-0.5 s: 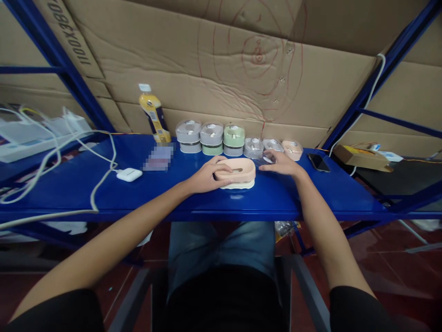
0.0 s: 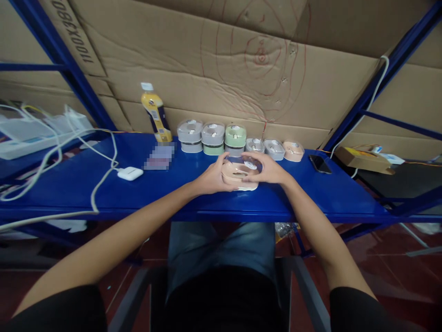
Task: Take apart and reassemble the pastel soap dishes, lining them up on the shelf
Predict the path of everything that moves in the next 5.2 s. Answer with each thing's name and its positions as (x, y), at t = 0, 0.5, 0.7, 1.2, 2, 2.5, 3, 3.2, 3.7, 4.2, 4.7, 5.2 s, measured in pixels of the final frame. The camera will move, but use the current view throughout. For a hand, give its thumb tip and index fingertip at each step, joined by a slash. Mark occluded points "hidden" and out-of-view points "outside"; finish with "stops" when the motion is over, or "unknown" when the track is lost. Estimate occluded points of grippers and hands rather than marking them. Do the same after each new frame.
pink soap dish body: (238, 176) (239, 178) (239, 179) (238, 178) (239, 179) (237, 180) (239, 180) (247, 178) (293, 142) (296, 145) stops
clear lid of pink soap dish: (244, 165) (241, 171) (240, 171) (239, 171) (239, 171) (238, 172) (240, 172) (248, 170) (295, 136) stops
gray soap dish body: (255, 148) (255, 148) (255, 148) (255, 148) (255, 148) (255, 148) (255, 148) (255, 148) (255, 148) (254, 149) (255, 165) (236, 178)
clear lid of gray soap dish: (255, 143) (255, 143) (255, 143) (255, 143) (255, 143) (255, 143) (255, 143) (255, 143) (255, 143) (254, 143) (255, 157) (234, 168)
left hand: (237, 190)/(232, 153) (238, 192)/(233, 154) (237, 193)/(234, 156) (236, 193)/(234, 158) (233, 188)/(234, 163) (230, 188)/(235, 164) (231, 189)/(234, 164) (231, 186)/(232, 164) (232, 178)/(233, 168) (232, 178)/(233, 170) (232, 179)/(233, 170) (233, 191)/(231, 155)
right hand: (242, 182)/(237, 156) (239, 189)/(231, 162) (238, 189)/(230, 163) (235, 188)/(231, 162) (237, 190)/(231, 162) (236, 189)/(230, 164) (239, 192)/(235, 163) (248, 187)/(245, 159) (288, 141)/(304, 138) (256, 148)/(261, 135) (245, 156)/(253, 148) (230, 184)/(228, 154)

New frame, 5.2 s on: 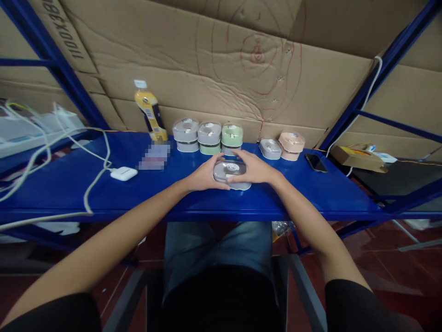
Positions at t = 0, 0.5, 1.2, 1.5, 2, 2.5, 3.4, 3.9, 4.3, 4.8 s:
gray soap dish body: (231, 178) (232, 175) (215, 162) (226, 165) (233, 175) (234, 178) (249, 151) stops
clear lid of gray soap dish: (230, 168) (252, 156) (258, 165) (259, 160) (234, 167) (234, 172) (250, 144) stops
green soap dish body: (232, 138) (232, 138) (232, 138) (232, 138) (232, 138) (232, 138) (232, 138) (228, 135) (228, 134) (231, 164)
clear lid of green soap dish: (232, 130) (232, 130) (232, 130) (232, 130) (232, 130) (232, 130) (232, 130) (229, 129) (229, 129) (232, 156)
left hand: (229, 190)/(227, 155) (231, 188)/(232, 171) (215, 168)/(212, 166) (220, 171)/(219, 165) (232, 189)/(227, 153) (232, 192)/(230, 156) (228, 178)/(229, 165) (227, 178)/(229, 168) (227, 178)/(229, 169) (227, 175)/(220, 147)
right hand: (226, 183)/(225, 154) (245, 168)/(247, 151) (256, 178)/(254, 158) (254, 173)/(257, 155) (233, 183)/(227, 158) (231, 188)/(225, 163) (260, 150)/(260, 147) (224, 138)/(239, 129) (224, 137)/(240, 129) (242, 171)/(235, 150)

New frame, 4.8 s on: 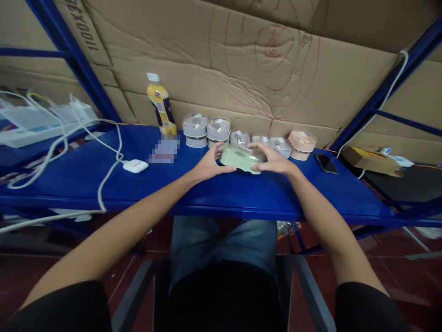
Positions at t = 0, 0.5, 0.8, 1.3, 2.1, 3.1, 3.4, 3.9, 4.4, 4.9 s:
green soap dish body: (241, 160) (238, 172) (242, 172) (225, 155) (241, 167) (242, 173) (243, 173) (281, 131) (277, 135) (283, 141)
clear lid of green soap dish: (243, 153) (239, 165) (264, 151) (264, 159) (273, 152) (244, 166) (243, 167) (282, 126) (278, 131) (284, 133)
left hand: (236, 172)/(229, 143) (236, 185)/(235, 153) (237, 183)/(240, 168) (224, 163)/(221, 160) (238, 179)/(238, 168) (240, 188)/(237, 150) (240, 187)/(240, 156) (235, 172)/(231, 153) (234, 173)/(231, 157) (234, 174)/(232, 160)
right hand: (251, 169)/(245, 147) (237, 185)/(234, 155) (255, 159)/(257, 145) (261, 171)/(259, 152) (262, 164)/(266, 149) (238, 185)/(232, 158) (243, 187)/(235, 157) (272, 137)/(288, 126) (275, 136)/(287, 133) (232, 150)/(236, 134)

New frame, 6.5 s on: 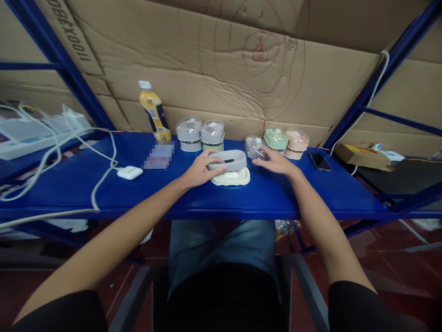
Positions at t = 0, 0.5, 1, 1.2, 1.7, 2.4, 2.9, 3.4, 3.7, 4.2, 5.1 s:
gray soap dish body: (227, 161) (215, 159) (232, 171) (233, 174) (232, 174) (234, 149) stops
clear lid of gray soap dish: (258, 153) (255, 164) (247, 156) (235, 164) (233, 167) (234, 142) stops
gray soap dish body: (212, 136) (212, 136) (212, 136) (212, 136) (212, 136) (218, 136) (218, 135) (221, 133) (237, 146) (236, 173) (233, 169)
clear lid of gray soap dish: (212, 127) (212, 127) (212, 127) (212, 127) (212, 127) (217, 128) (214, 126) (218, 126) (263, 140) (237, 164) (260, 153)
white base of gray soap dish: hidden hidden hidden hidden hidden hidden hidden hidden (236, 156) (241, 181) (243, 185)
left hand: (225, 169)/(224, 166) (217, 164)/(213, 162) (233, 185)/(230, 160) (234, 188)/(227, 151) (233, 186)/(228, 153) (222, 145)/(224, 129) (219, 143)/(222, 129) (219, 140)/(225, 126) (224, 158)/(233, 143) (228, 183)/(231, 158) (228, 176)/(232, 171)
right hand: (250, 164)/(253, 151) (253, 176)/(251, 159) (242, 169)/(241, 148) (233, 179)/(230, 154) (230, 183)/(226, 158) (242, 155)/(241, 148) (235, 160)/(237, 159) (241, 156)/(243, 156) (251, 145)/(254, 131) (234, 178)/(232, 157) (254, 156)/(256, 151)

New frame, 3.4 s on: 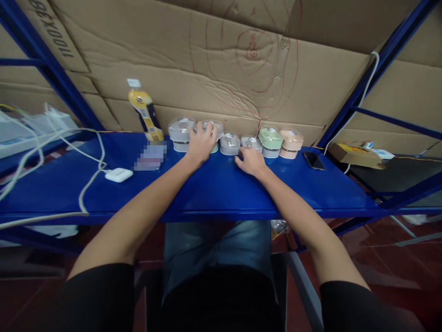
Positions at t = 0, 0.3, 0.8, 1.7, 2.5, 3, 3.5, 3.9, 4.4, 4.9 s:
gray soap dish body: (215, 133) (231, 146) (230, 173) (227, 170) (210, 161) (222, 165) (229, 174) stops
clear lid of gray soap dish: (212, 126) (258, 140) (231, 165) (255, 153) (253, 163) (256, 155) (230, 166) (229, 169) stops
white base of gray soap dish: hidden (230, 157) (236, 182) (238, 186) stops
left hand: (213, 140)/(219, 126) (218, 158)/(227, 143) (223, 184)/(226, 158) (222, 177)/(227, 171) (213, 171)/(208, 164) (221, 176)/(220, 166) (228, 187)/(226, 150) stops
right hand: (236, 156)/(238, 156) (245, 145)/(249, 131) (228, 178)/(227, 157) (249, 156)/(251, 151) (252, 176)/(250, 158) (249, 168)/(250, 150) (227, 183)/(222, 157) (226, 185)/(218, 160) stops

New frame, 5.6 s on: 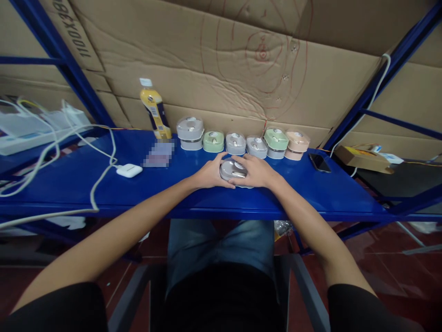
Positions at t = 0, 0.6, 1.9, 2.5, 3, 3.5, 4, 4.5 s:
gray soap dish body: (233, 175) (233, 175) (266, 143) (259, 141) stops
clear lid of gray soap dish: (234, 169) (234, 169) (263, 133) stops
green soap dish body: (213, 145) (213, 145) (213, 145) (220, 144) (236, 174) (237, 171) (223, 154) (216, 157)
clear lid of green soap dish: (213, 137) (213, 137) (213, 137) (218, 136) (236, 167) (257, 153) (262, 153) (258, 163)
left hand: (235, 189)/(230, 153) (235, 188)/(230, 153) (267, 146)/(255, 133) (224, 145)/(220, 139) (231, 185)/(236, 165) (233, 183)/(236, 159) (220, 163)/(221, 159) (216, 167)/(213, 159)
right hand: (230, 182)/(229, 158) (229, 183)/(228, 158) (293, 125)/(278, 137) (291, 127)/(275, 137) (235, 180)/(233, 153) (244, 161)/(246, 147) (254, 163)/(256, 149) (256, 177)/(253, 159)

